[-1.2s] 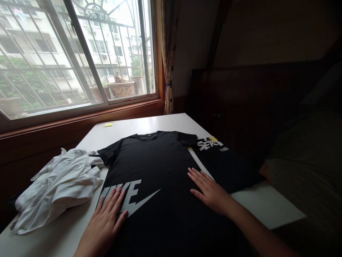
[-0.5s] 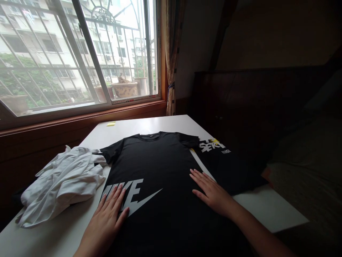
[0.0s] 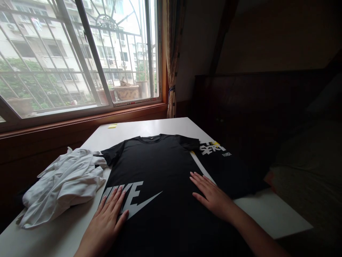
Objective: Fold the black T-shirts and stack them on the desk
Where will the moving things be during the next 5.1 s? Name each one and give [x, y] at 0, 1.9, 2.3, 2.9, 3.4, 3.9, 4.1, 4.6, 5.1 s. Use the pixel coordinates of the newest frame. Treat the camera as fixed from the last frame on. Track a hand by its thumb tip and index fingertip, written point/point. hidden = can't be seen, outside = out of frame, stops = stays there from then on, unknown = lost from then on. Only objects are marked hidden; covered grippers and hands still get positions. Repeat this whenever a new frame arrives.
black Nike T-shirt: [158, 185] [154, 196] [155, 200] [157, 195] [159, 194] [161, 197] [161, 195] [161, 191] [160, 188]
right hand: [194, 195]/[189, 178] [208, 226]/[199, 204] [194, 190]/[192, 193] [172, 174]/[169, 162] [193, 155]/[189, 150] [200, 155]/[202, 153] [202, 150]/[202, 150] [196, 152]/[196, 153] [188, 159]/[184, 157]

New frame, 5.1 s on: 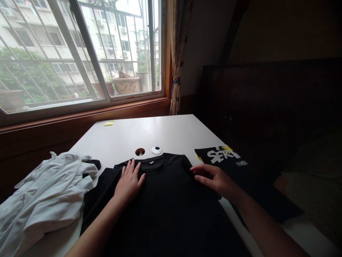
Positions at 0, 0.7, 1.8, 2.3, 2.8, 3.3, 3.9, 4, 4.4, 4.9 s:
right hand: [197, 176]/[191, 171] [205, 193]/[205, 188] [180, 184]/[179, 169] [174, 197]/[171, 174] [177, 190]/[176, 171] [170, 173]/[175, 160] [180, 173]/[184, 159] [182, 173]/[186, 159] [183, 171]/[188, 159] [177, 177]/[181, 162]

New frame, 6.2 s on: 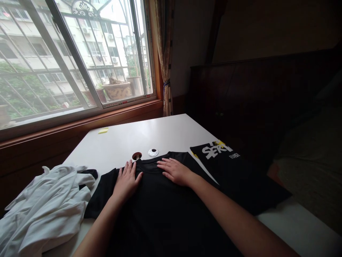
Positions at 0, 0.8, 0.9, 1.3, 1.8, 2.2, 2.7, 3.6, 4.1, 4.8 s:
black Nike T-shirt: [161, 211] [162, 212] [162, 212] [162, 213] [162, 213] [162, 214] [160, 215] [163, 217] [162, 218] [161, 219]
left hand: [141, 173]/[135, 162] [136, 173]/[133, 163] [131, 171]/[130, 160] [116, 177]/[113, 171] [108, 186]/[106, 175] [93, 180]/[98, 170] [116, 175]/[119, 161] [111, 222]/[117, 208] [105, 227]/[117, 212] [97, 231]/[114, 214]
right hand: [163, 174]/[156, 167] [164, 173]/[159, 165] [164, 173]/[159, 165] [165, 172]/[159, 166] [165, 172]/[160, 167] [165, 172]/[160, 167] [165, 172]/[160, 167] [163, 171]/[158, 165] [121, 179]/[121, 169] [133, 180]/[130, 167]

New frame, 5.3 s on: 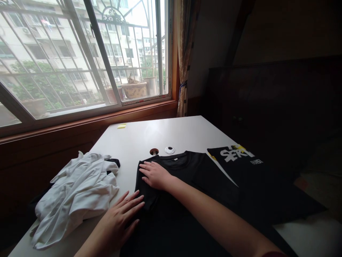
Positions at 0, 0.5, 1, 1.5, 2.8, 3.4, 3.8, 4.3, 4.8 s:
black Nike T-shirt: [181, 211] [182, 212] [183, 214] [184, 215] [187, 214] [187, 210] [186, 211] [177, 211] [174, 206]
left hand: [136, 218]/[148, 204] [137, 231]/[155, 218] [131, 208]/[140, 199] [128, 210]/[128, 212] [145, 190]/[147, 176] [161, 179]/[165, 166] [161, 177]/[163, 163] [151, 174]/[153, 161] [147, 169]/[148, 157]
right hand: [142, 179]/[139, 170] [139, 176]/[137, 165] [145, 185]/[141, 173] [146, 219]/[147, 210] [151, 220]/[152, 218] [151, 218]/[153, 216] [151, 217]/[158, 214] [187, 185]/[180, 174] [189, 180]/[187, 165]

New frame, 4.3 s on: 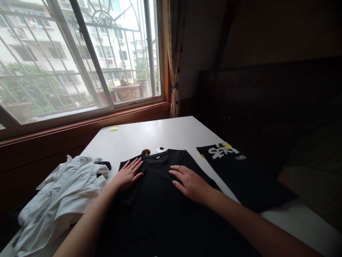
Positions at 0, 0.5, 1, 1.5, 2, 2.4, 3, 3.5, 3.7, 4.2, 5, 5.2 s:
black Nike T-shirt: [166, 208] [164, 205] [160, 197] [160, 195] [160, 196] [162, 199] [166, 205] [166, 206] [166, 204] [169, 201] [170, 201] [171, 199]
left hand: [142, 175]/[144, 162] [138, 170]/[139, 159] [136, 164]/[136, 154] [136, 163]/[136, 153] unknown
right hand: [174, 183]/[169, 173] [178, 179]/[177, 164] [173, 169]/[171, 156] unknown

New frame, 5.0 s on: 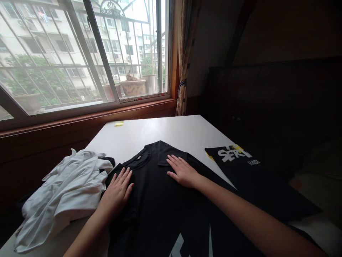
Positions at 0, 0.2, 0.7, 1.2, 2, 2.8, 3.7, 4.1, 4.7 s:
black Nike T-shirt: [176, 203] [176, 201] [176, 196] [177, 194] [178, 209] [180, 214] [173, 217] [175, 216] [186, 203]
left hand: [132, 184]/[133, 172] [131, 185]/[131, 172] [131, 184]/[128, 171] [130, 185]/[126, 172] [131, 217]/[126, 198] [158, 165]/[159, 156] unknown
right hand: [168, 173]/[166, 160] [166, 170]/[165, 158] [161, 165]/[159, 153] [160, 163]/[156, 152] unknown

